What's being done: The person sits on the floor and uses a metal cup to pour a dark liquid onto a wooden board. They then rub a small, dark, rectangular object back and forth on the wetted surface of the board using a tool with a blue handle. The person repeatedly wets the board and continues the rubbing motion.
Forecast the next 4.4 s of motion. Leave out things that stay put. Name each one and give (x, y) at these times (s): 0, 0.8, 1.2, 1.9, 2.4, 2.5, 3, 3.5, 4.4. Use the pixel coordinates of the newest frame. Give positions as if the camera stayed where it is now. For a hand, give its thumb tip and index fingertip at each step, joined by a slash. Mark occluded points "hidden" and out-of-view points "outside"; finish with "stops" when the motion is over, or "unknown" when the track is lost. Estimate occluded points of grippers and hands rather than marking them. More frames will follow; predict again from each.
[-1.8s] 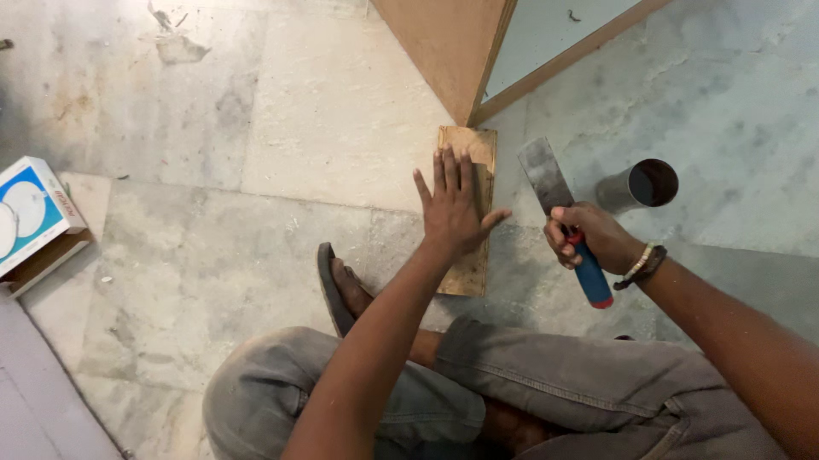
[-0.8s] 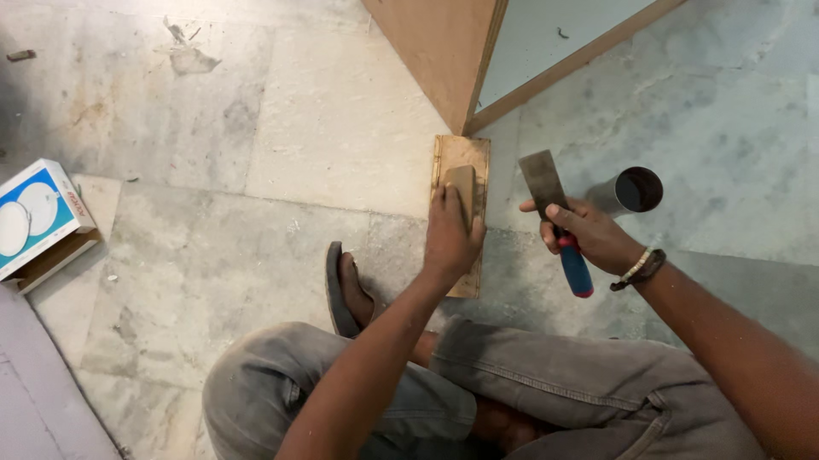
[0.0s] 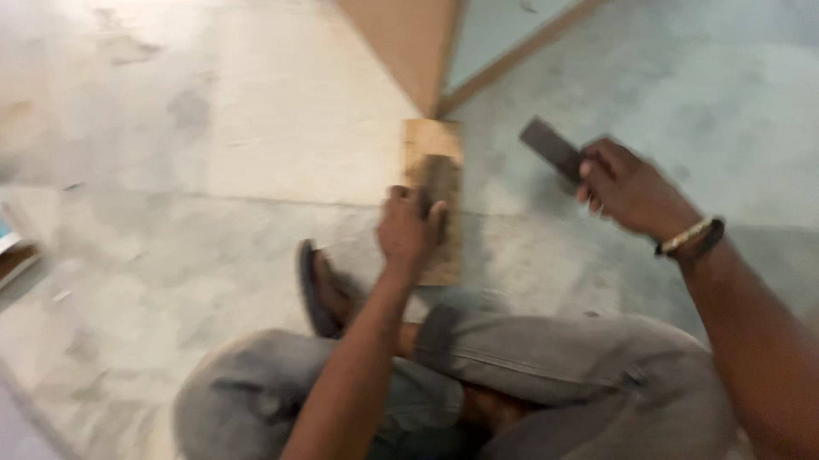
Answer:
chisel with blue and red handle: (599, 176) (681, 160) (698, 195) (530, 188) (495, 198) (487, 196) (484, 209) (470, 212) (449, 253)
metal cup: (581, 164) (581, 164) (589, 165) (401, 183) (377, 174) (376, 176) (331, 147) (322, 145) (302, 167)
dark rectangular sharpening stone: (436, 194) (422, 187) (411, 193) stops
left hand: (444, 205)/(420, 196) (454, 216)/(407, 171) (600, 195)/(583, 133) (411, 215)/(401, 157) (387, 204)/(373, 144) (383, 205)/(371, 149) (363, 163)/(318, 125) (351, 157)/(302, 128) (453, 213)/(470, 175)
right hand: (588, 163)/(584, 168) (615, 159)/(632, 159) (633, 171)/(635, 175) (484, 188)/(488, 174) (453, 206)/(464, 177) (453, 205)/(466, 177) (467, 186)/(453, 194) (501, 145)/(433, 191) (500, 192)/(442, 239)

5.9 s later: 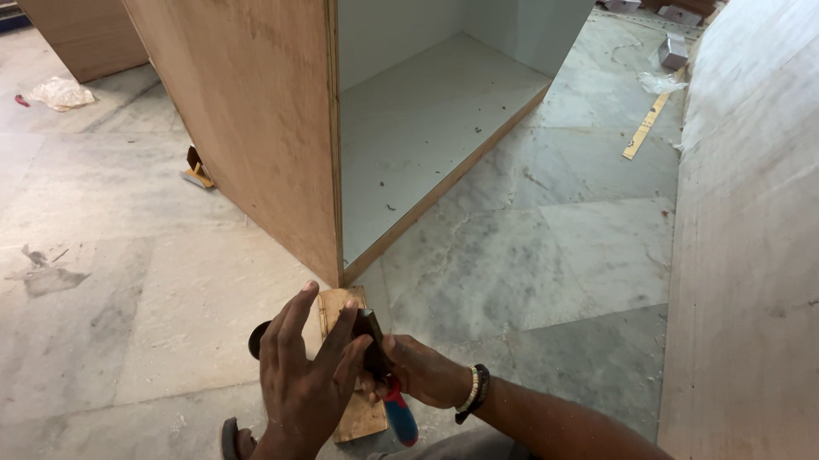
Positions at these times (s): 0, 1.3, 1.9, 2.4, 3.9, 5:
chisel with blue and red handle: (386, 374) (388, 370) (421, 367) (424, 383) (434, 393) (418, 352)
left hand: (367, 341)/(351, 303) (372, 339)/(359, 297) (359, 355)/(337, 322) outside/(351, 387) outside/(349, 376) (375, 416)/(345, 348)
right hand: (396, 331)/(358, 361) (392, 319)/(367, 345) (396, 318)/(374, 317) (371, 400)/(351, 378) (372, 406)/(359, 382) (360, 370)/(352, 352)

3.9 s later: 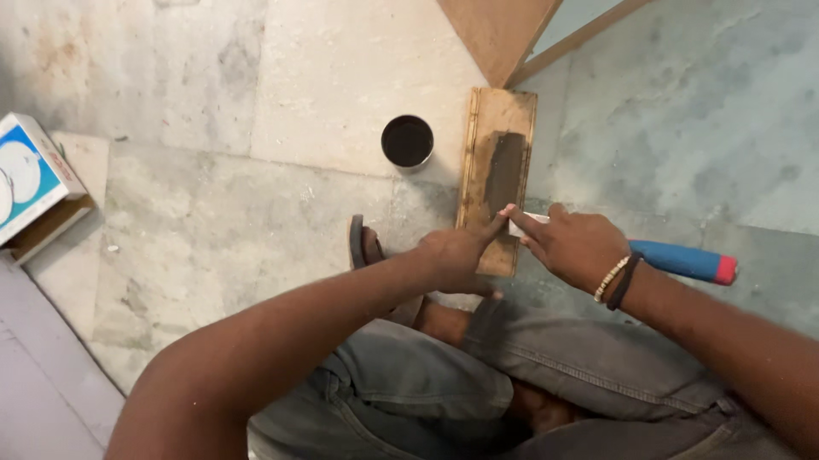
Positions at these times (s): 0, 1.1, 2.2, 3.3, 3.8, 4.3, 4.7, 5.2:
chisel with blue and red handle: (614, 248) (613, 191) (553, 189) (591, 219) (614, 234) (620, 233) (620, 212) (617, 239)
left hand: (499, 286)/(508, 190) (526, 245)/(510, 152) (524, 263)/(517, 167) (560, 283)/(539, 217) (518, 286)/(507, 191) (523, 274)/(515, 177) (524, 256)/(510, 163) (522, 283)/(510, 186)
right hand: (525, 231)/(515, 198) (523, 186)/(516, 159) (532, 204)/(528, 178) (548, 227)/(540, 209) (525, 220)/(521, 195) (528, 222)/(518, 193) (527, 204)/(518, 173) (522, 227)/(516, 198)

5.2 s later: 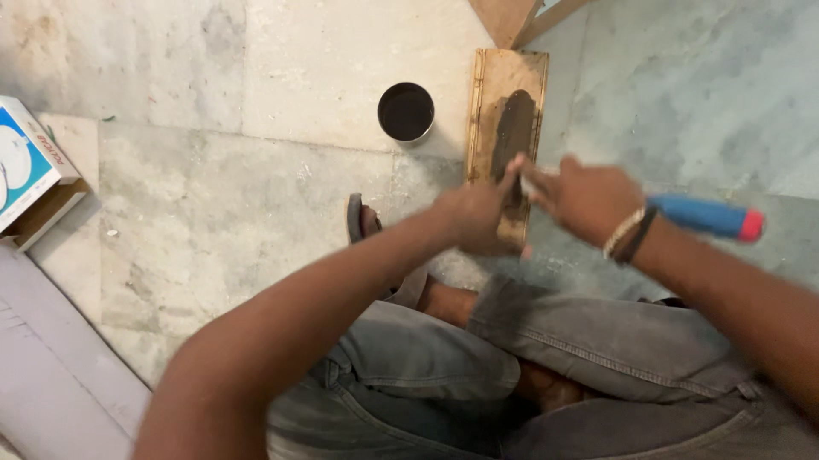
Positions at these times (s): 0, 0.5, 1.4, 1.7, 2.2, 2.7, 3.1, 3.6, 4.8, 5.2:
chisel with blue and red handle: (633, 204) (634, 158) (594, 207) (631, 203) (641, 213) (642, 189) (638, 207) (632, 220) (629, 193) (630, 188)
left hand: (527, 252)/(517, 148) (582, 157)/(545, 59) (515, 145)/(507, 122) (498, 252)/(512, 171) (518, 267)/(523, 150) (515, 258)/(521, 152) (512, 269)/(516, 160) (521, 307)/(513, 197) (530, 269)/(520, 168) (532, 260)/(521, 162)
right hand: (529, 193)/(523, 160) (569, 118)/(566, 86) (544, 190)/(532, 165) (536, 194)/(526, 157) (533, 212)/(524, 182) (538, 180)/(571, 172) (537, 202)/(526, 172) (527, 213)/(519, 179) (533, 191)/(523, 163) (535, 180)/(524, 150)

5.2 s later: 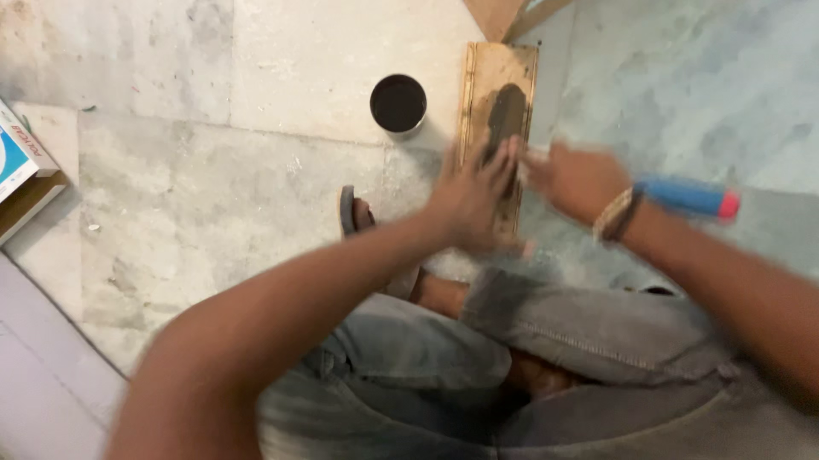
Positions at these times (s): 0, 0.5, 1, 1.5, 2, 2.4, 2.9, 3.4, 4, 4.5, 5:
chisel with blue and red handle: (623, 183) (616, 210) (624, 198) (622, 149) (627, 139) (635, 129) (630, 136) (616, 157) (600, 146) (600, 142) (589, 155)
left hand: (527, 255)/(516, 157) (511, 269)/(506, 173) (509, 265)/(508, 171) (526, 222)/(516, 121) (524, 200)/(522, 106) (539, 189)/(530, 88) (533, 191)/(522, 97) (524, 238)/(528, 129) (503, 214)/(517, 118) (528, 202)/(522, 111) (535, 214)/(521, 123)
right hand: (529, 175)/(517, 145) (518, 197)/(505, 161) (521, 189)/(535, 163) (526, 139)/(522, 106) (530, 124)/(525, 84) (537, 120)/(534, 87) (530, 120)/(524, 89) (534, 159)/(531, 145) (521, 136)/(511, 106) (526, 138)/(524, 100) (521, 149)/(515, 113)

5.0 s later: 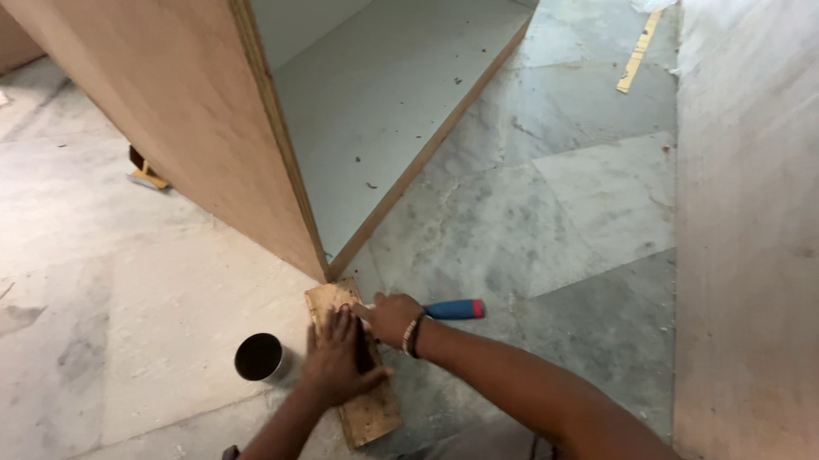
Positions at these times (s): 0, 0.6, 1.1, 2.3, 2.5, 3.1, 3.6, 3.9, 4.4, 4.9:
chisel with blue and red handle: (416, 312) (438, 337) (425, 317) (362, 439) (361, 439) (366, 440) (374, 433) (348, 450) (367, 446) (373, 411)
left hand: (394, 375)/(357, 310) (388, 422)/(354, 339) (332, 325)/(295, 287) (328, 419)/(328, 373) (327, 416)/(324, 374) (330, 413)/(335, 367) (316, 409)/(313, 349) (162, 426)/(263, 326) (132, 417)/(248, 314) (109, 431)/(279, 304)
right hand: (369, 326)/(355, 303) (370, 351)/(355, 323) (371, 298)/(367, 289) (372, 378)/(362, 430) (373, 377)/(360, 428) (373, 374)/(365, 429) (363, 382)/(349, 411) outside/(290, 425) outside/(321, 428) (365, 375)/(366, 413)

